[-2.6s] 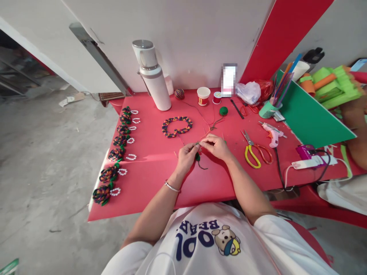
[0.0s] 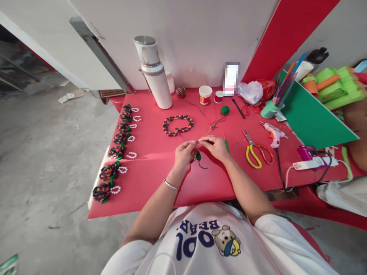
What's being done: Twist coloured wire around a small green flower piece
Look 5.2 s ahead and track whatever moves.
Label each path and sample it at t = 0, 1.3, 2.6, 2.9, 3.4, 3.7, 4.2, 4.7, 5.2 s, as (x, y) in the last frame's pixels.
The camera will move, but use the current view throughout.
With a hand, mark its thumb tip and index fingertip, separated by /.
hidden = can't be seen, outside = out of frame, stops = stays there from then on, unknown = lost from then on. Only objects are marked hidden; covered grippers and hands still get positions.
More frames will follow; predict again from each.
thin orange wire strand: (198, 141) (199, 142) (200, 140) (199, 141) (202, 140) (203, 140) (202, 141) (202, 140) (205, 136)
left hand: (198, 142)/(196, 143) (199, 143)/(197, 143) (199, 140)/(196, 144) (200, 141)/(196, 144) (198, 141)/(194, 143) (199, 142)/(196, 142) (201, 144)/(196, 139) (204, 144)/(202, 148) (203, 147)/(200, 147)
right hand: (199, 141)/(197, 142) (200, 144)/(198, 144) (201, 141)/(199, 142) (200, 144)/(198, 145) (203, 137)/(205, 141) (202, 137)/(204, 142) (201, 139)/(200, 142) (202, 141)/(200, 143) (202, 141)/(202, 144)

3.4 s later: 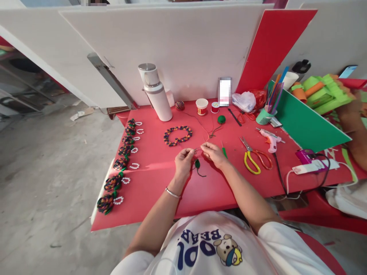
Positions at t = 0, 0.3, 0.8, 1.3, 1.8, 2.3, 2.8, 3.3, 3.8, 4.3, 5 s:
thin orange wire strand: (200, 148) (201, 148) (200, 149) (200, 149) (203, 144) (203, 144) (204, 144) (205, 144) (207, 145) (210, 149) (207, 146)
left hand: (196, 150)/(193, 152) (197, 150)/(194, 150) (199, 152)/(194, 148) (202, 152)/(201, 156) (200, 155)/(198, 156) (204, 158)/(198, 160) (203, 159)/(198, 162) (204, 160)/(201, 159) (198, 152)/(196, 155) (193, 151)/(193, 153) (195, 149)/(195, 152)
right hand: (200, 146)/(203, 150) (200, 146)/(202, 150) (199, 148)/(199, 151) (200, 149)/(199, 151) (200, 150)/(201, 153) (199, 152)/(198, 154) (198, 157)/(198, 158) (200, 155)/(199, 158) (207, 144)/(206, 149) (195, 147)/(193, 157) (196, 148)/(194, 148)

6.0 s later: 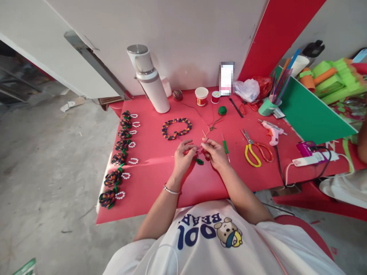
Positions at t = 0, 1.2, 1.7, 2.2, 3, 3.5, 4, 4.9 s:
thin orange wire strand: (205, 138) (206, 140) (206, 140) (205, 140) (202, 147) stops
right hand: (202, 144)/(203, 140) (202, 151)/(201, 142) (202, 151)/(201, 142) (204, 150)/(204, 142) (203, 148)/(200, 150) (201, 149)/(199, 151) (199, 152)/(198, 152) (203, 149)/(203, 152)

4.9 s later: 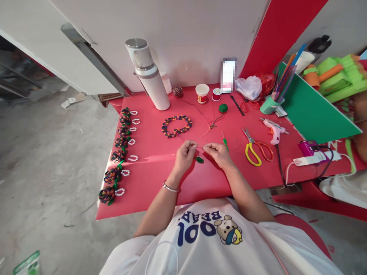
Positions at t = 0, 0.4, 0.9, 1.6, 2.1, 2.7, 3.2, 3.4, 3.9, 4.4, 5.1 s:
thin orange wire strand: (201, 147) (207, 147) (202, 141) (201, 140) (200, 140) (202, 142) (205, 143) (206, 144) (208, 145) (208, 143) (212, 141)
left hand: (197, 144)/(195, 145) (174, 136)/(175, 138) (194, 144)/(192, 145) (196, 136)/(198, 145) (200, 142)/(196, 144) (205, 143)/(201, 141) (205, 146)/(200, 130) (206, 153)/(207, 140) (210, 150)/(210, 140) (208, 145)/(207, 146) (206, 144)/(202, 147)
right hand: (203, 147)/(203, 150) (207, 142)/(206, 145) (204, 141)/(202, 143) (200, 141)/(199, 144) (201, 141)/(198, 143) (200, 143)/(200, 147) (204, 144)/(202, 146) (207, 144)/(206, 147) (210, 146)/(208, 148) (210, 144)/(208, 143) (216, 131)/(216, 133)

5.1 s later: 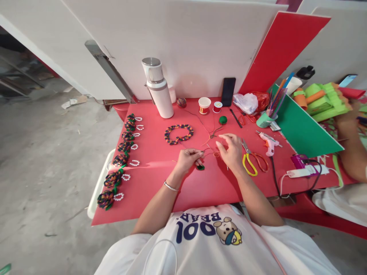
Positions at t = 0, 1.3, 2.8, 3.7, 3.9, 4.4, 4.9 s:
small green yarn flower piece: (200, 167) (200, 162) (203, 153) stops
thin orange wire strand: (212, 150) (209, 140) (213, 149) (214, 150) (214, 149) (214, 149) (213, 133)
left hand: (207, 153)/(203, 156) (200, 145)/(198, 149) (215, 137)/(213, 143) (216, 139)/(214, 143) (216, 138)/(214, 143) (216, 138)/(213, 144) (209, 135)/(207, 141)
right hand: (217, 141)/(217, 143) (214, 124)/(213, 129) (225, 99)/(225, 101) (219, 102)/(220, 104) (221, 101)/(220, 103) (230, 102)/(228, 99) unknown

